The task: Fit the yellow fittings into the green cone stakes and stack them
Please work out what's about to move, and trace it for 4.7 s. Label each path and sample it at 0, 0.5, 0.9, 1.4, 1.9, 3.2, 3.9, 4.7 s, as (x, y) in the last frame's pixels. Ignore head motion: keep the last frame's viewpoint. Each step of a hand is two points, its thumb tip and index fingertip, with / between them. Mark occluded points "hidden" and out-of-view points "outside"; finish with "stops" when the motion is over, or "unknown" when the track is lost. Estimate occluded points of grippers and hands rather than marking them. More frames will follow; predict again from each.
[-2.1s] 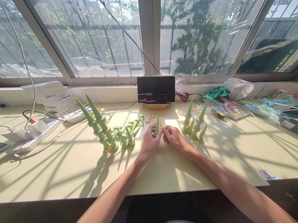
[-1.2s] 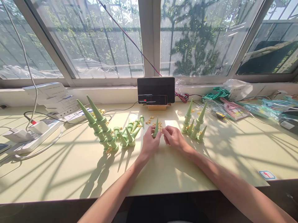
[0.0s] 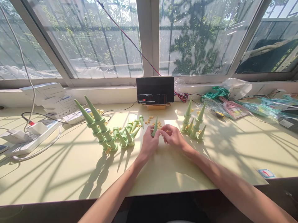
right hand: (160, 130)/(162, 133) (161, 128)/(164, 134) (162, 127)/(166, 137) (163, 125)/(168, 138) (162, 128)/(167, 137) (159, 133)/(164, 138) (160, 131)/(163, 136) (161, 131)/(167, 138)

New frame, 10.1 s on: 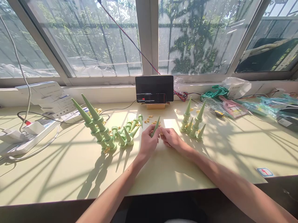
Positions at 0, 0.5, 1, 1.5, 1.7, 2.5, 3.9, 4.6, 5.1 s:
green cone stake: (156, 127) (156, 127) (156, 127) (156, 127) (156, 128) (160, 129) (19, 79) (52, 92) (68, 98)
small yellow fitting: (160, 129) hidden hidden hidden hidden hidden (54, 85) (71, 94) (81, 100)
left hand: (161, 128)/(162, 129) (161, 128)/(162, 126) (161, 128)/(162, 127) (161, 128)/(162, 127) (161, 129)/(162, 130) (160, 131)/(163, 129) (42, 80)/(34, 83) unknown

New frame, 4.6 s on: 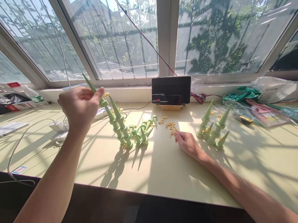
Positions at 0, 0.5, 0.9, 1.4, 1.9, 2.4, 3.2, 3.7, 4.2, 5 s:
green cone stake: (87, 91) (98, 97) (91, 89) (79, 77) (138, 116) (154, 138) (154, 142) (154, 142) (157, 125) (137, 138)
small yellow fitting: (100, 94) (107, 99) (103, 92) (96, 81) hidden hidden (158, 140) hidden hidden hidden
green cone stake: (143, 136) (143, 136) (143, 136) (143, 136) (143, 136) (143, 136) (143, 136) (145, 138) (146, 142) (153, 151)
green cone stake: (144, 142) (144, 142) (144, 142) (144, 142) (144, 142) (144, 142) (144, 142) (146, 144) (149, 149) (155, 160)
right hand: (175, 133)/(179, 144) (174, 133)/(179, 144) (174, 133)/(178, 144) (174, 133)/(178, 144) (174, 133)/(178, 144) (173, 133)/(178, 144) (169, 138)/(169, 136) (154, 141)/(155, 143) (157, 125)/(158, 126) (138, 141)/(137, 140)

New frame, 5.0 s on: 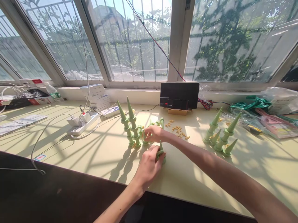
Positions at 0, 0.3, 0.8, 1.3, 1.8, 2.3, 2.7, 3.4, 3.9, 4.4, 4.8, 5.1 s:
green cone stake: hidden hidden (172, 141) (177, 140) (172, 139) (171, 134) (171, 134) (166, 131) (164, 131) (164, 128) stops
green cone stake: (161, 151) (161, 149) (175, 139) (183, 138) (179, 135) (181, 134) (181, 133) (179, 131) (178, 133) (188, 125) (192, 124) (191, 125)
green cone stake: (162, 159) (163, 158) (175, 149) (181, 148) (179, 145) (180, 141) (180, 139) (178, 138) (177, 139) (178, 137) (178, 136) (172, 134)
left hand: (163, 152)/(159, 159) (163, 151)/(159, 157) (177, 145)/(174, 148) (183, 144)/(184, 143) (179, 141)/(179, 143) (174, 139)/(174, 137) (174, 141)/(174, 136) (169, 137)/(168, 131) (168, 133)/(164, 122) (179, 141)/(176, 131) (177, 142)/(177, 133) (173, 140)/(172, 139)
right hand: (145, 141)/(145, 139) (151, 136)/(148, 134) (180, 130)/(177, 136) (181, 134)/(182, 144) (178, 137)/(176, 138) (179, 137)/(178, 135) (180, 137)/(178, 134) (179, 140)/(176, 138) (177, 141)/(176, 140) (182, 131)/(183, 128) (185, 129)/(188, 126) (186, 130)/(188, 128)

